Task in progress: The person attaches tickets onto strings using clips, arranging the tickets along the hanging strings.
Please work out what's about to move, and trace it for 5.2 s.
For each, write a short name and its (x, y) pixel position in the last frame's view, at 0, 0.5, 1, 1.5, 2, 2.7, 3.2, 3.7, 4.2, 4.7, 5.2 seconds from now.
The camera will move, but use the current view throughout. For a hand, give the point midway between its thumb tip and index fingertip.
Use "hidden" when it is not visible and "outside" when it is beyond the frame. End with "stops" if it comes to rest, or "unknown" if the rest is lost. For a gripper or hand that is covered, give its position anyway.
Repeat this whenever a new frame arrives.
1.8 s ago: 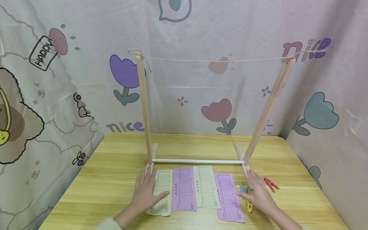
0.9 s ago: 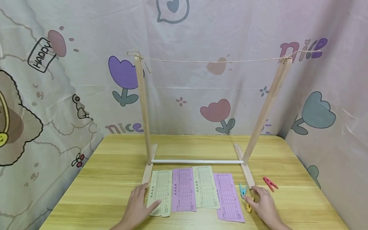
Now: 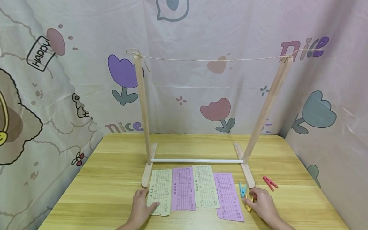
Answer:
pale yellow paper ticket: (160, 192) (160, 193) (160, 195) (159, 195) (157, 196) (156, 197) (156, 194) (160, 186) (165, 177) (162, 163) (162, 149)
yellow clothespin: (250, 204) (250, 197) (249, 198) (250, 198) (248, 196) (242, 187) (240, 180) (237, 170) (229, 158) (221, 149) (212, 138)
left hand: (148, 199) (148, 197) (146, 199) (145, 199) (143, 197) (142, 199) (142, 195) (146, 187) (150, 179) (147, 165) (147, 152)
right hand: (244, 200) (246, 198) (245, 199) (246, 198) (244, 192) (240, 186) (238, 180) (236, 168) (229, 156) (219, 148) (211, 137)

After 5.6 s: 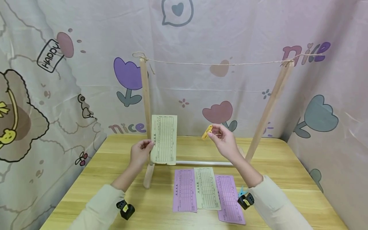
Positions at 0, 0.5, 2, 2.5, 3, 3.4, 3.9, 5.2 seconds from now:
pale yellow paper ticket: (164, 140) (163, 129) (160, 103) (160, 102) (159, 102) (160, 102) (160, 101) (162, 97)
yellow clothespin: (207, 132) (200, 120) (181, 73) (171, 55) (164, 54) (165, 58) (164, 61) (163, 67)
left hand: (148, 143) (148, 132) (143, 108) (143, 106) (143, 106) (144, 106) (143, 104) (145, 101)
right hand: (206, 131) (198, 118) (179, 69) (169, 50) (162, 49) (162, 52) (161, 53) (158, 59)

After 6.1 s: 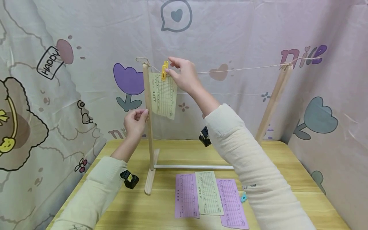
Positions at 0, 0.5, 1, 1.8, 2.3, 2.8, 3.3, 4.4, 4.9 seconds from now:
left hand: (141, 111) (142, 118) (145, 128) (150, 142) (154, 151) (159, 162) (162, 172) (170, 189) (174, 190)
right hand: (162, 62) (174, 65) (188, 84) (198, 122) (208, 140) (218, 154) (228, 169) (245, 191) (244, 196)

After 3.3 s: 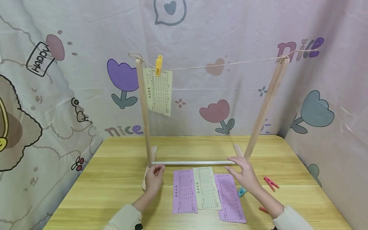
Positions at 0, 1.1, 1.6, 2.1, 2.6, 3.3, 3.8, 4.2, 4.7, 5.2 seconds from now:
light blue clothespin: (242, 192) (242, 192) (241, 190) (241, 188) (239, 187) (239, 185) stops
left hand: (159, 169) (167, 186) (171, 187) (171, 189) (169, 187) (168, 186) stops
right hand: (225, 165) (242, 186) (241, 191) (239, 191) (238, 190) (237, 186) (235, 188) (235, 190) (234, 188) (234, 186)

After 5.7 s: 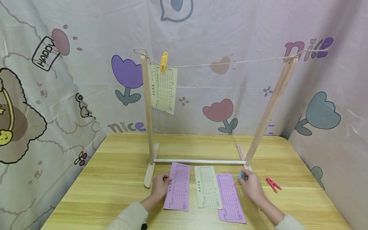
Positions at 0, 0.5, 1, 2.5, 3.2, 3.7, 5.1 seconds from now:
purple paper ticket: (178, 187) (180, 181) (182, 175) (185, 150) (187, 139) (189, 130) (190, 101)
light blue clothespin: (241, 175) (240, 168) (236, 164) (221, 135) (219, 121) (215, 110) (201, 64)
left hand: (167, 181) (168, 175) (170, 169) (172, 144) (173, 133) (175, 123) (175, 94)
right hand: (238, 176) (236, 170) (233, 164) (218, 135) (217, 117) (214, 107) (199, 61)

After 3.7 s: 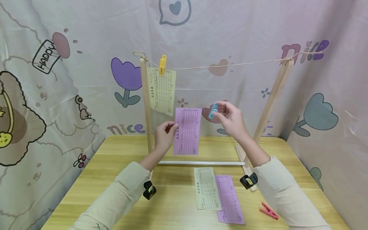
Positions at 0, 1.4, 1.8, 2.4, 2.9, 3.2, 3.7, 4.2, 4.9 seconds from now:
purple paper ticket: (187, 131) (188, 102) (188, 99) stops
light blue clothespin: (213, 111) (199, 66) (199, 61) (194, 62) (193, 64) (193, 65) (192, 68) (191, 70) (191, 71)
left hand: (173, 125) (173, 96) (173, 92) (173, 93) (174, 92) (174, 91) (175, 91) (175, 91) (171, 92)
right hand: (212, 109) (197, 63) (196, 58) (191, 57) (190, 57) (190, 58) (189, 61) stops

